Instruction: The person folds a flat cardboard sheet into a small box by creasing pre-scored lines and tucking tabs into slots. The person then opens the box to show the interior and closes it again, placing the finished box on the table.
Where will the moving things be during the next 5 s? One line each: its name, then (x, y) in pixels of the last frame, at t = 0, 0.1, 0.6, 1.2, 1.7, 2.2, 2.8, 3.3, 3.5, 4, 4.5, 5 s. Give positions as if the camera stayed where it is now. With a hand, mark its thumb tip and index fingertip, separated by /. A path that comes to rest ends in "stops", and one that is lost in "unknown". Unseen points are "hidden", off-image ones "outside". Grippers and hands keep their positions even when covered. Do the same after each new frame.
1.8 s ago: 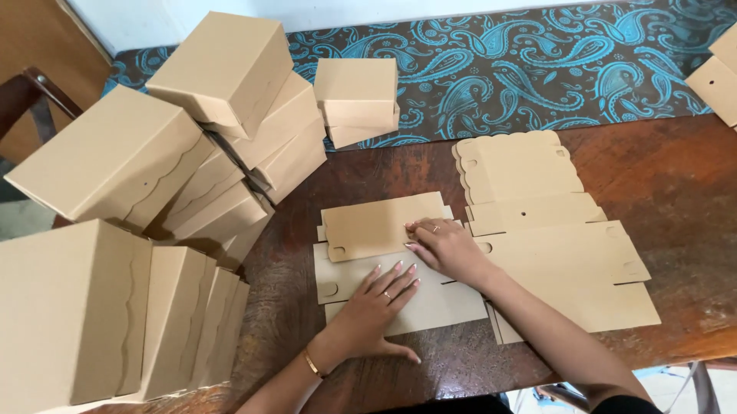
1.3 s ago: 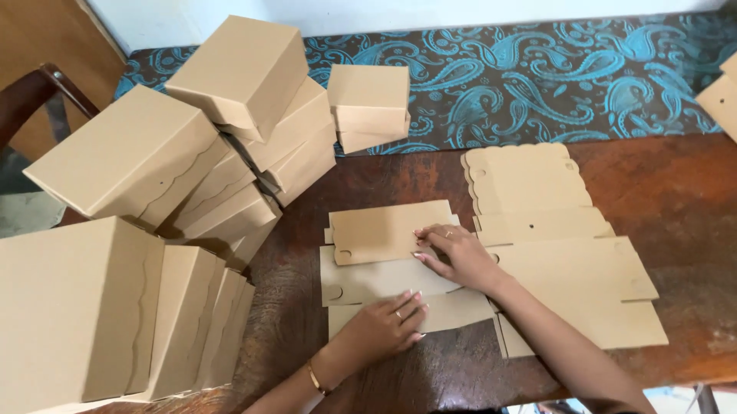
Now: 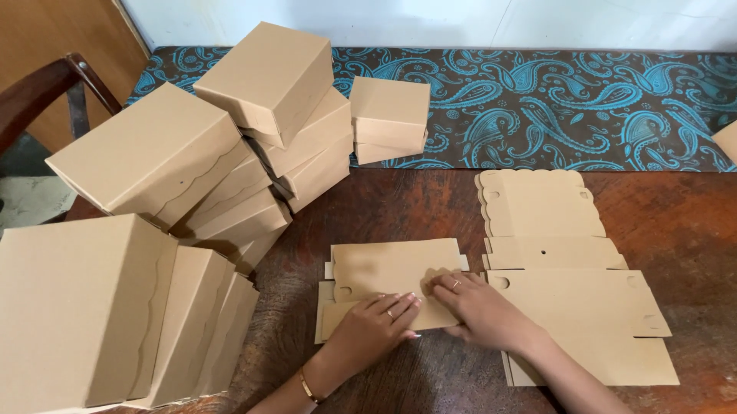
scalloped cardboard box blank: (395, 283) (394, 282) (405, 265) (405, 243) (404, 270) (409, 243) (412, 293) (414, 303) (412, 304) (411, 292) stops
left hand: (414, 335)/(417, 303) (412, 334)/(408, 300) (373, 281)/(380, 278) (368, 283)/(369, 282) (362, 269)/(360, 260) (316, 249)/(326, 231) (360, 268)/(346, 238) (363, 231)/(338, 212) (367, 233)/(354, 194) (374, 221)/(349, 187) (377, 224)/(343, 191) (378, 225)/(356, 204)
right hand: (443, 331)/(429, 291) (445, 321)/(435, 294) (476, 270)/(478, 258) (477, 275)/(470, 266) (462, 268)/(468, 252) (528, 230)/(493, 252) (466, 259)/(476, 255) (455, 230)/(469, 210) (443, 225)/(455, 199) (446, 215)/(454, 195) stops

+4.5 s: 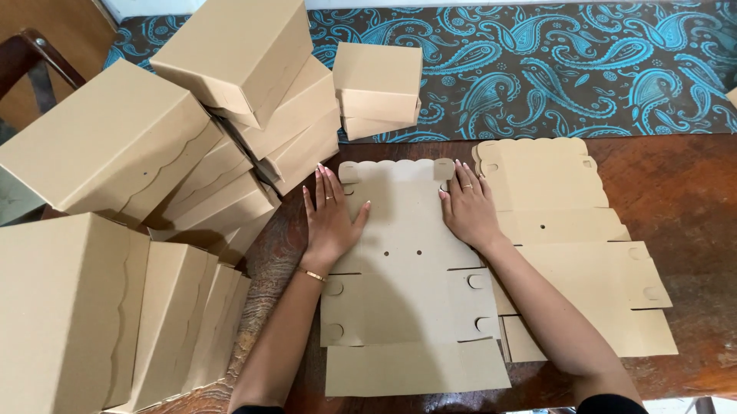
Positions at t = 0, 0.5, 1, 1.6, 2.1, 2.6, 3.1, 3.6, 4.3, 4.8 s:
left hand: (369, 205)/(331, 171) (370, 206)/(346, 184) unknown
right hand: (441, 192)/(452, 171) (440, 193)/(452, 173) (440, 193)/(451, 173) (441, 193)/(450, 173) (442, 194)/(450, 173) (417, 215)/(418, 182) (429, 192)/(436, 169) (420, 209)/(414, 182) (424, 203)/(448, 169) (451, 205)/(445, 188)

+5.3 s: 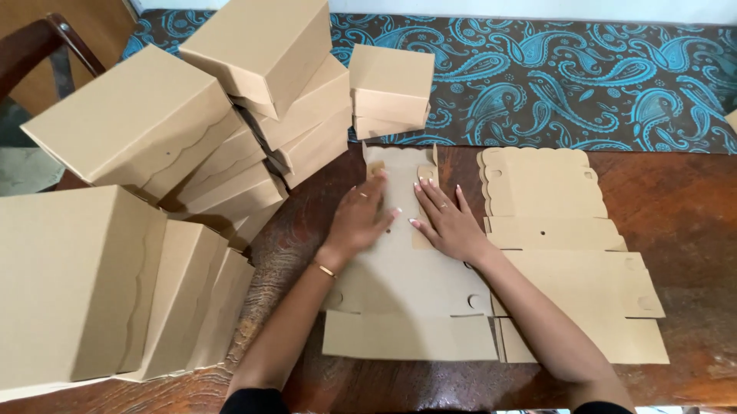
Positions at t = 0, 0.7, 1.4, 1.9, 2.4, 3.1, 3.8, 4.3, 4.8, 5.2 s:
scalloped cardboard box blank: (405, 258) (407, 244) stops
left hand: (398, 211)/(385, 178) (382, 215)/(380, 183) (400, 227)/(387, 190) (403, 227)/(387, 192) (379, 226)/(363, 197) (422, 326)/(392, 264) stops
right hand: (414, 222)/(416, 188) (416, 209)/(416, 180) (467, 226)/(475, 227) (447, 258)/(447, 215) (423, 284)/(427, 251) (423, 283)/(428, 248) unknown

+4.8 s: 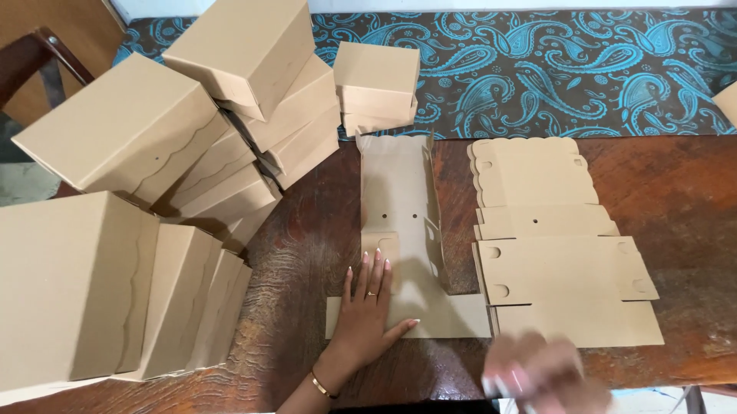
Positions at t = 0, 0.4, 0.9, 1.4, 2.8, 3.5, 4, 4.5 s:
scalloped cardboard box blank: (401, 240) (400, 240) (401, 240) (398, 239) (404, 275) (405, 276) (409, 276) (407, 268)
left hand: (417, 320)/(388, 263) (416, 319)/(388, 263) (416, 318)/(389, 262) (342, 324)/(311, 283) (363, 288)/(363, 258) (364, 191)/(369, 178) (381, 189)/(381, 169) (377, 190)/(373, 165)
right hand: (541, 395)/(517, 376) (487, 307)/(490, 309) (430, 324)/(424, 293) (440, 329)/(403, 299) (471, 269)/(459, 264) (437, 190)/(435, 177) (437, 189)/(432, 173) (437, 174)/(445, 157)

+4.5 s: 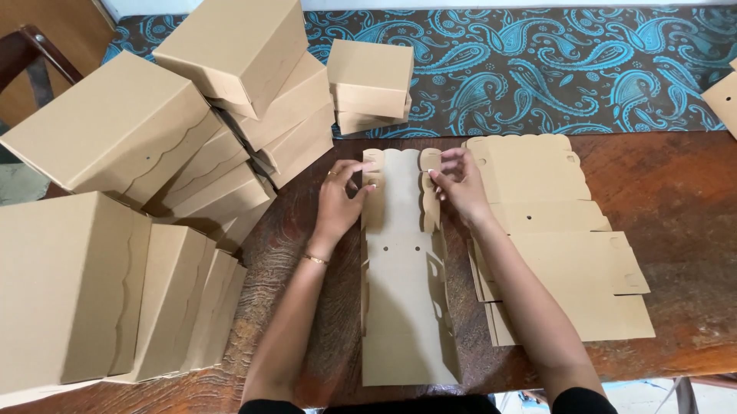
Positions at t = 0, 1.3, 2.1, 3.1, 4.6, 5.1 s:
scalloped cardboard box blank: (404, 267) (409, 267) (407, 265) (400, 263) (410, 219) (411, 219)
left hand: (372, 189)/(368, 164) (370, 163)/(364, 168) (370, 176)/(361, 168) (365, 171)/(359, 170) (382, 179)/(369, 159) (392, 190)/(391, 177)
right hand: (433, 173)/(440, 155) (418, 162)/(421, 161) (417, 168)/(418, 163) (417, 178)/(431, 173) (442, 152)/(456, 140) (444, 148)/(453, 144)

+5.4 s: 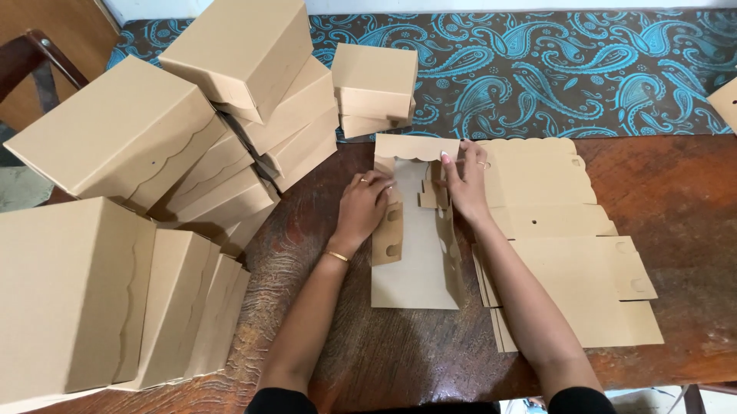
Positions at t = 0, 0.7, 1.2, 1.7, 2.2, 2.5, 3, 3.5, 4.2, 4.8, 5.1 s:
left hand: (387, 193)/(392, 186) (380, 183)/(369, 155) (375, 162)/(371, 161) (379, 170)/(370, 154) (375, 172)/(364, 162) stops
right hand: (444, 155)/(456, 147) (445, 155)/(449, 149) (435, 162)/(440, 154) (432, 165)/(437, 148) (429, 167)/(435, 154) (433, 166)/(441, 156) stops

